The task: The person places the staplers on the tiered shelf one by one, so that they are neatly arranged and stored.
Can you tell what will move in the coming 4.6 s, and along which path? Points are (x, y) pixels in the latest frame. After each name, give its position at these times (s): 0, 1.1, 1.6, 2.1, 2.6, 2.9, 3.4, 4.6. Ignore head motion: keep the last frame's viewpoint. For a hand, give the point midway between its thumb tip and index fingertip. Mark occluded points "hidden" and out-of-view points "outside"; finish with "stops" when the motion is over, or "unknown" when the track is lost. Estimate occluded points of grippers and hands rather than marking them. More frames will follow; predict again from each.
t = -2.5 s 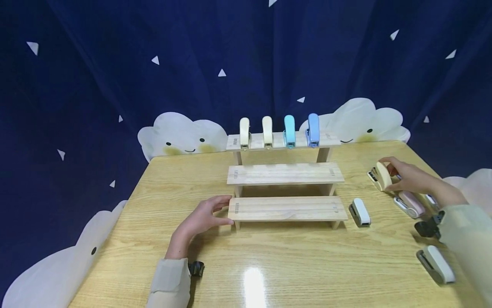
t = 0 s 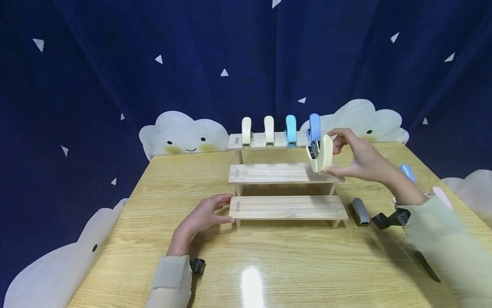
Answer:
cream stapler: (321, 154) (256, 168) (249, 170) (245, 168) stops
right hand: (329, 155) (259, 168) (251, 168) (246, 167) (257, 165) (283, 165) (335, 180) (360, 210)

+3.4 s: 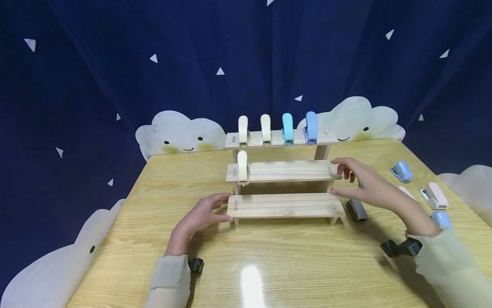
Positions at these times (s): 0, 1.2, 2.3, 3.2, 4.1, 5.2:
small pale blue and grey stapler: (357, 210) (357, 208) (348, 184) (297, 168) (270, 168) (268, 167)
right hand: (332, 177) (357, 207) (354, 184) (302, 169) (272, 168) (289, 165)

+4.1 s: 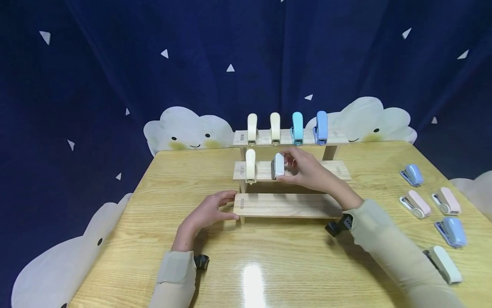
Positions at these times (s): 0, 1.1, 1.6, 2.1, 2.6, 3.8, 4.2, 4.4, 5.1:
small blue stapler: (452, 232) (452, 232) (452, 232) (452, 232) (452, 232) (455, 228) (449, 216) (438, 204) (369, 175)
right hand: (280, 167) (298, 165) (353, 166) (413, 183) (445, 211) (453, 230) (451, 217) (441, 208) (373, 177)

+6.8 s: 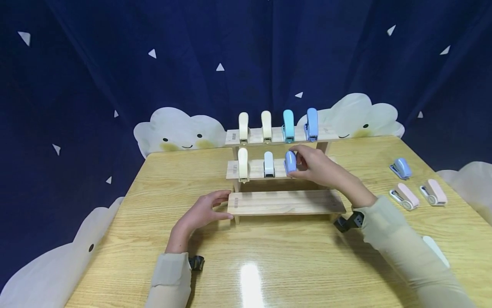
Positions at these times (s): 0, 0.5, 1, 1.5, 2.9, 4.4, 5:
white and grey stapler: (436, 250) (436, 250) (436, 250) (436, 250) (433, 254) (381, 193) (334, 167)
right hand: (290, 164) (295, 161) (338, 167) (387, 191) (431, 250) (385, 195) (339, 169)

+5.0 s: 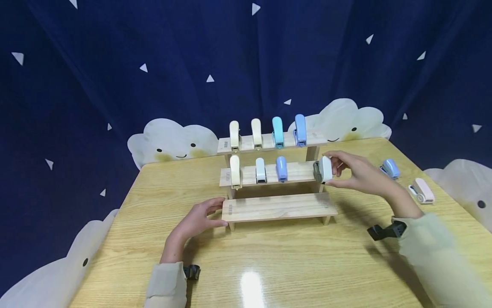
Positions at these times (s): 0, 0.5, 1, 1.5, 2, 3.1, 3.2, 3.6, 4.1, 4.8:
white and grey stapler: (323, 169) (306, 167) stops
pink stapler: (393, 194) (393, 194) (393, 194) (393, 194) (393, 194) (393, 196) (394, 195) (398, 198) (393, 198) (359, 194)
right hand: (328, 171) (309, 165) (307, 165) (312, 162) (362, 171) (394, 194) (394, 195) (400, 199) (397, 199) (364, 196)

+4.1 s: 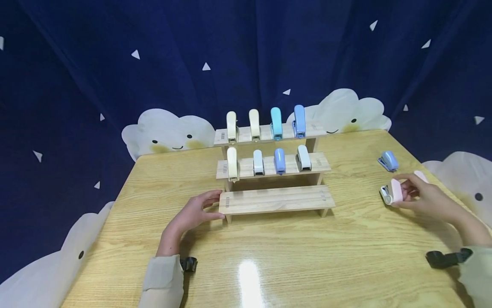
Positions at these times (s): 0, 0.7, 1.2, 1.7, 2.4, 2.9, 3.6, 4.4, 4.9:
pink stapler: (392, 192) (358, 188) (324, 191) (281, 197) (247, 200) (241, 200) stops
right hand: (395, 192) (363, 190) (329, 191) (284, 197) (248, 200) (240, 200) (246, 197) (353, 158) (404, 164)

